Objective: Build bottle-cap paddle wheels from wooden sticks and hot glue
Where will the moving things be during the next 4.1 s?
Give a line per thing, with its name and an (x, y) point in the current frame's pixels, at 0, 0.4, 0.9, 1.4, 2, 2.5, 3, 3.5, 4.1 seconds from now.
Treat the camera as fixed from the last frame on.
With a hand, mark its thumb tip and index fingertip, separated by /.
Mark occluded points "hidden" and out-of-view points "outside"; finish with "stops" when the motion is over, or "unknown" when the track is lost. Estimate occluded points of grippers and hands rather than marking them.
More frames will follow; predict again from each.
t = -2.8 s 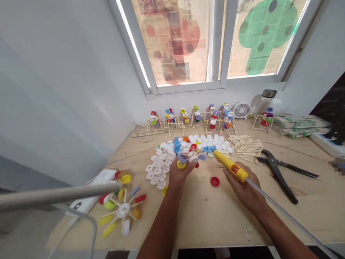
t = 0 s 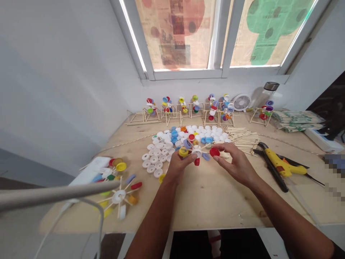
bottle-cap paddle wheel with stick spokes: (196, 152) (197, 153) (199, 154) (205, 160) (201, 154) (173, 142) (176, 142) (179, 143) (191, 148)
red bottle cap: (215, 153) (211, 152) (211, 154) hidden hidden (185, 144) (187, 144) (189, 145) (202, 152)
amber-yellow bottle cap: hidden hidden hidden hidden hidden (195, 143) (196, 141) (198, 138) (202, 165)
left hand: (198, 156)/(195, 151) (199, 157)/(197, 153) (200, 158)/(197, 154) (206, 167)/(204, 157) (201, 159)/(201, 154) (173, 144)/(171, 143) (176, 145)/(174, 144) (179, 146)/(177, 144) (191, 151)/(189, 147)
right hand: (215, 157)/(212, 149) (212, 157)/(209, 149) (215, 155)/(211, 146) (206, 163)/(204, 156) (203, 156)/(205, 147) (204, 144)/(203, 141) (194, 145)/(196, 142) (198, 142)/(197, 137) (206, 168)/(205, 167)

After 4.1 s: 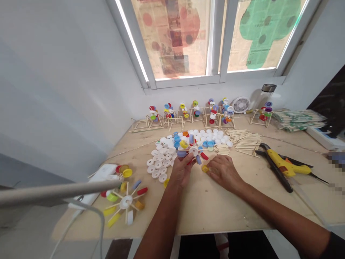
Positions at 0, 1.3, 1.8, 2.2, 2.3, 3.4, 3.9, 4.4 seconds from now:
yellow hot glue gun: (284, 165) (284, 165) (283, 163) (267, 158) (263, 160) (227, 162) stops
left hand: (193, 154)/(192, 151) (196, 156)/(194, 151) (199, 158)/(195, 151) stops

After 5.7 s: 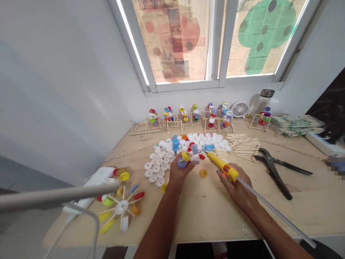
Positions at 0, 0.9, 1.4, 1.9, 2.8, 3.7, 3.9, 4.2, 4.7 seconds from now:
bottle-cap paddle wheel with stick spokes: (194, 157) (194, 157) (192, 155) (189, 155) (186, 155) (195, 158) stops
yellow hot glue gun: (223, 166) (242, 160) (287, 168) (282, 166) (283, 170) stops
red bottle cap: (202, 156) (203, 157) (202, 157) (200, 156) (197, 159) (202, 166) (201, 166) (201, 166) (202, 169)
amber-yellow bottle cap: (203, 173) (203, 173) (203, 173) (203, 173) (203, 172) (207, 158) (205, 159) (205, 159) (207, 163)
left hand: (197, 161)/(191, 158) (198, 160)/(193, 157) (195, 160)/(190, 155) (190, 159)/(186, 155) (187, 158)/(185, 153) (195, 162)/(194, 156) (195, 162)/(194, 156) (196, 163)/(194, 157) (197, 164)/(196, 159)
right hand: (220, 172)/(223, 174) (233, 167)/(230, 164) (281, 172)/(282, 163) (285, 174)/(280, 165) (204, 176)/(205, 173) (208, 161)/(204, 159) (207, 161)/(202, 162) (206, 162)/(200, 160) (209, 160)/(206, 155)

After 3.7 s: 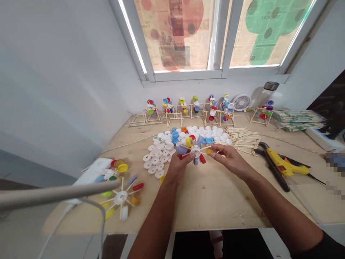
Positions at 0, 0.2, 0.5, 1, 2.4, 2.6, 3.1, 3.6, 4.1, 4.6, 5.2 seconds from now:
bottle-cap paddle wheel with stick spokes: (196, 151) (195, 151) (195, 152) (197, 153) (154, 142) (148, 145) (153, 150) (173, 142) (184, 137) (174, 139) (189, 144)
red bottle cap: (202, 158) (202, 159) (202, 159) (202, 161) (165, 148) (159, 152) (163, 160) (180, 151) (191, 146) (181, 145) (192, 153)
amber-yellow bottle cap: (209, 151) (207, 152) (206, 152) (208, 156) (167, 140) (162, 144) (167, 152) (186, 145) (195, 139) (185, 140) (199, 148)
bright yellow bottle cap: (162, 179) (162, 179) (162, 179) (162, 179) (162, 179) (162, 179) (166, 182) (205, 161) (202, 164) (202, 163) (208, 157)
left hand: (196, 155)/(194, 149) (196, 155)/(195, 149) (197, 156)/(195, 149) (198, 156)/(196, 151) (154, 143)/(154, 142) (149, 147)/(147, 145) (154, 155)/(153, 153) (174, 145)/(172, 144) (186, 139)/(184, 139) (175, 141)/(172, 139) (189, 147)/(187, 145)
right hand: (209, 153)/(204, 152) (208, 154)/(203, 155) (207, 155)/(201, 153) (211, 153)/(206, 148) (189, 169)/(187, 166) (169, 185)/(168, 178) (167, 184)/(169, 178) (205, 165)/(203, 159) (202, 168)/(199, 161) (203, 166)/(199, 160) (208, 162)/(206, 155)

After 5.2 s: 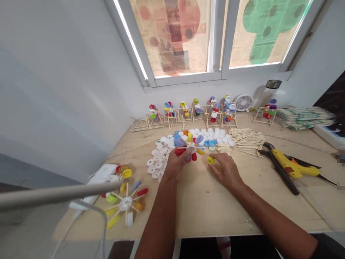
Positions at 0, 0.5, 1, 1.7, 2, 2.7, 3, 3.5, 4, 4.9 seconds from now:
yellow hot glue gun: (289, 165) (289, 165) (288, 162) (290, 161) (271, 160) (224, 155) stops
right hand: (212, 164)/(209, 158) (208, 168)/(204, 163) (289, 165)/(285, 157) (295, 171)/(291, 161) unknown

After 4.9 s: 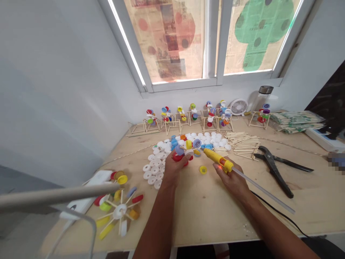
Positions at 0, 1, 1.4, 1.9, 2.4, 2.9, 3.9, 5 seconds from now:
bottle-cap paddle wheel with stick spokes: (189, 152) (185, 150) (185, 150) (183, 150) (184, 150) (183, 149) (192, 154) (195, 157)
yellow hot glue gun: (219, 160) (225, 158) (274, 158) (283, 166) (282, 168) stops
red bottle cap: (191, 158) (189, 157) (189, 157) (189, 156) (188, 157) (187, 158) (193, 164) (195, 166)
amber-yellow bottle cap: (197, 153) (195, 151) (195, 151) (194, 151) (195, 151) (193, 152) (200, 160) (203, 163)
bright yellow bottle cap: (203, 170) (203, 170) (203, 170) (203, 170) (203, 170) (203, 169) (208, 155) (207, 157)
left hand: (193, 154)/(187, 151) (188, 153)/(184, 152) (187, 153)/(183, 150) (186, 153)/(182, 151) (186, 152)/(182, 150) (185, 153)/(181, 150) (194, 159)/(192, 151) (197, 162)/(195, 155)
right hand: (215, 165)/(220, 170) (221, 164)/(220, 166) (272, 164)/(268, 155) (289, 173)/(282, 164) (276, 171)/(269, 161) (202, 174)/(204, 169) (208, 157)/(205, 151) (207, 160)/(203, 157)

